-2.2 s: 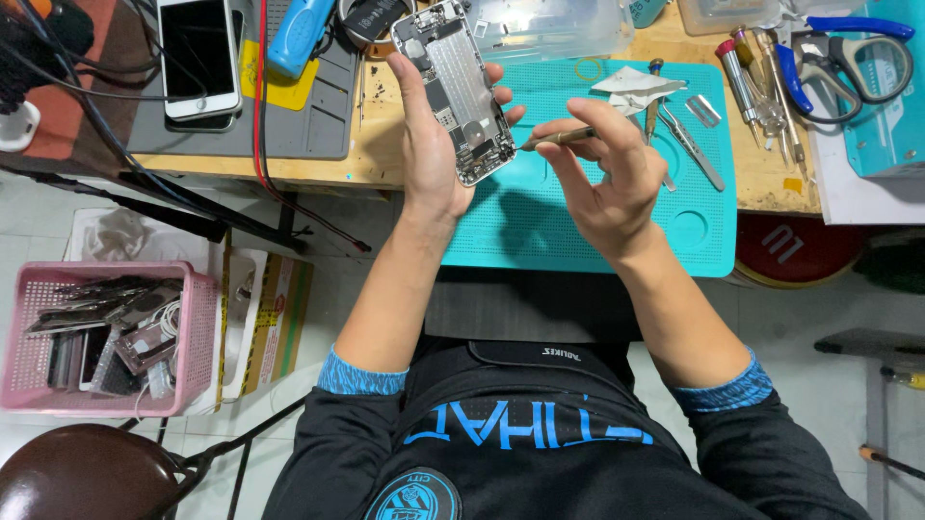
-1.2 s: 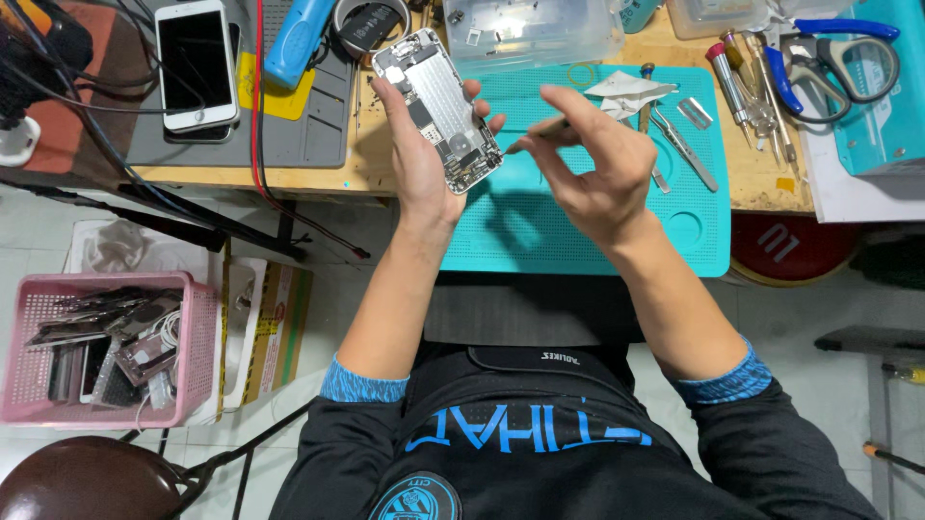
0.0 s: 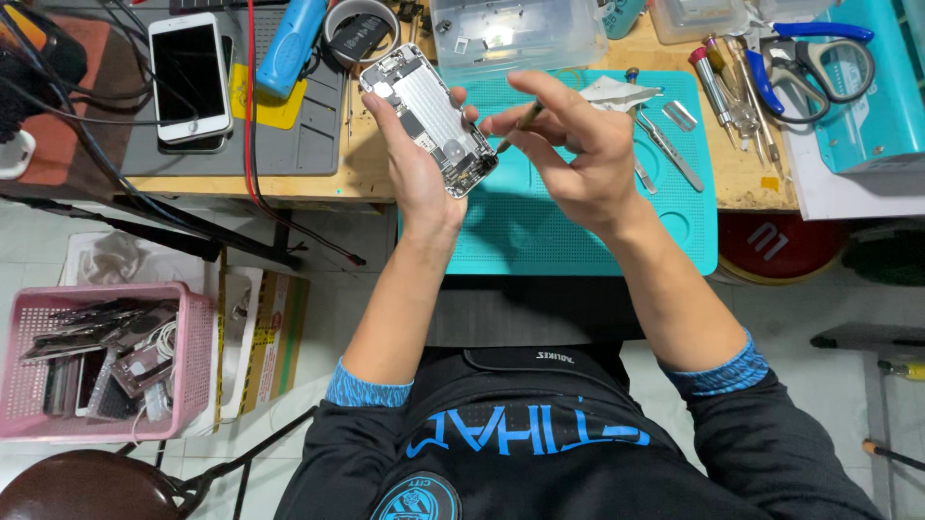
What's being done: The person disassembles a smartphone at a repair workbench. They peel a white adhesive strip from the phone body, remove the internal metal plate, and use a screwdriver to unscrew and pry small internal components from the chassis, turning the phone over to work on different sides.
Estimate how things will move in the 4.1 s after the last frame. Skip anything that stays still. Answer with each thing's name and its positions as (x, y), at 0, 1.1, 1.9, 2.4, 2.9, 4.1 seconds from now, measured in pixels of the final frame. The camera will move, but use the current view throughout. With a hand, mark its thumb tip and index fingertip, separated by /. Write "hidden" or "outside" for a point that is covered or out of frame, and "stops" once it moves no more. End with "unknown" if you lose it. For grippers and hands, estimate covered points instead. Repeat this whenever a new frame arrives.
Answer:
opened smartphone chassis: (429, 121) (409, 121) (417, 131) (428, 132) (448, 154) (468, 172)
brass precision screwdriver: (525, 118) (584, 90) (531, 46) (505, 24) (516, 16) hidden
left hand: (361, 101)/(431, 77) (400, 99)/(423, 79) (415, 137)/(408, 111) (432, 140)/(416, 115) (423, 152)/(393, 113) (427, 127)/(404, 122)
right hand: (515, 135)/(515, 77) (565, 108)/(620, 29) outside/(493, 4) (492, 6)/(485, 17) outside outside

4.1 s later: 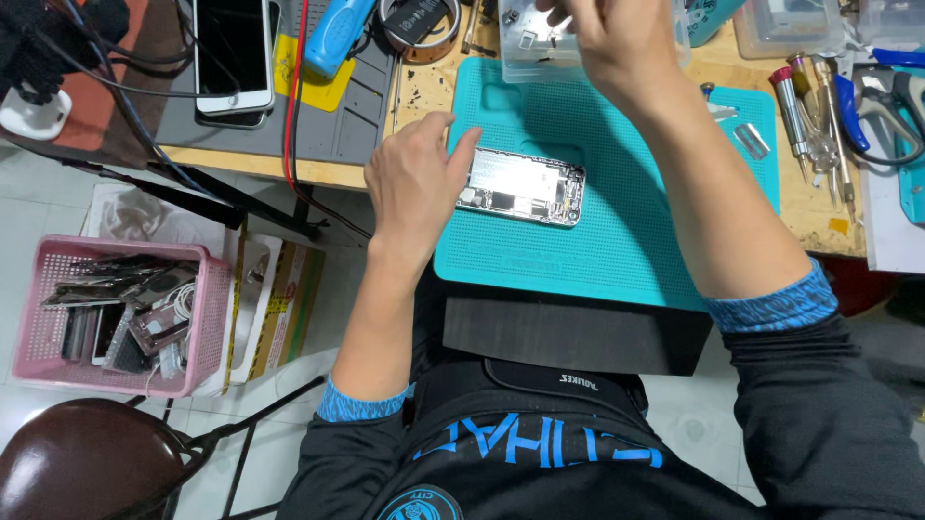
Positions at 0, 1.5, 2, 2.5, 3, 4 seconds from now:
opened smartphone chassis: (513, 185) (517, 192) (517, 192) (517, 192) (517, 192) (541, 164)
brass precision screwdriver: hidden (671, 59) (715, 96) (719, 109) (701, 120) (752, 93)
left hand: (476, 134)/(452, 125) (575, 129)/(568, 110) (598, 145)/(594, 136) (599, 149)/(597, 144) (595, 162)/(585, 139) (542, 131)/(535, 122)
right hand: outside (653, 64)/(682, 36) (691, 101)/(732, 71) (693, 111)/(734, 84) (673, 124)/(709, 105) (725, 96)/(821, 32)

